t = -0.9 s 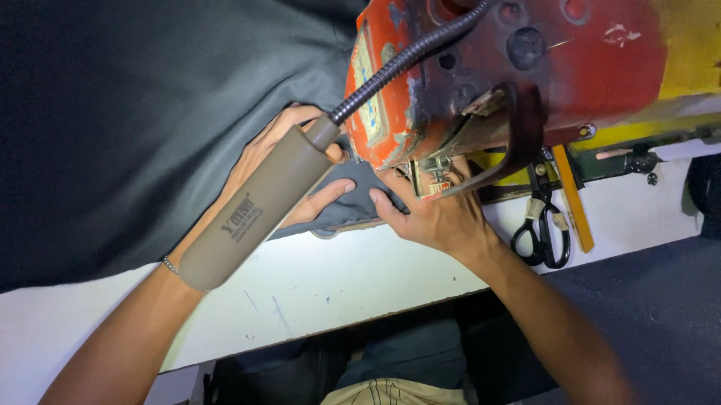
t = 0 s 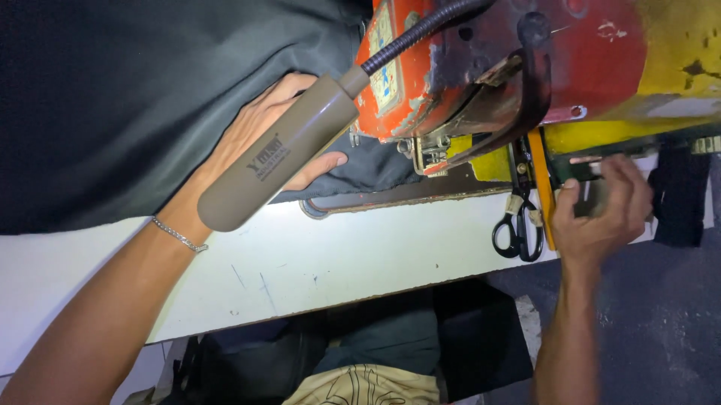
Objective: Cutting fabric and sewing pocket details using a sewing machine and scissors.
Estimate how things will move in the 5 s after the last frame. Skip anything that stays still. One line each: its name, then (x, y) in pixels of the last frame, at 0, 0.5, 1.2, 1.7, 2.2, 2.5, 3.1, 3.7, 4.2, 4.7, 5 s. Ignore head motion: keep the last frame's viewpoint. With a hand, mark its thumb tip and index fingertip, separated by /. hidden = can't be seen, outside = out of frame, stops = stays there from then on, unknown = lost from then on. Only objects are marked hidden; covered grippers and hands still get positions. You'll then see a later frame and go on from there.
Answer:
dark grey fabric piece: (146, 101) (151, 102) (168, 84) (313, 43) (356, 48) (341, 47) (325, 58) (333, 67) (320, 59) (320, 68) (323, 67)
left hand: (341, 160)/(323, 122) (338, 160)/(322, 120) (135, 65)/(45, 32) outside (342, 120)/(336, 102) (344, 179)/(332, 149) (349, 186)/(331, 144) (335, 184)/(319, 159) (330, 171)/(326, 147) (323, 143)/(330, 132) (329, 146)/(332, 134)

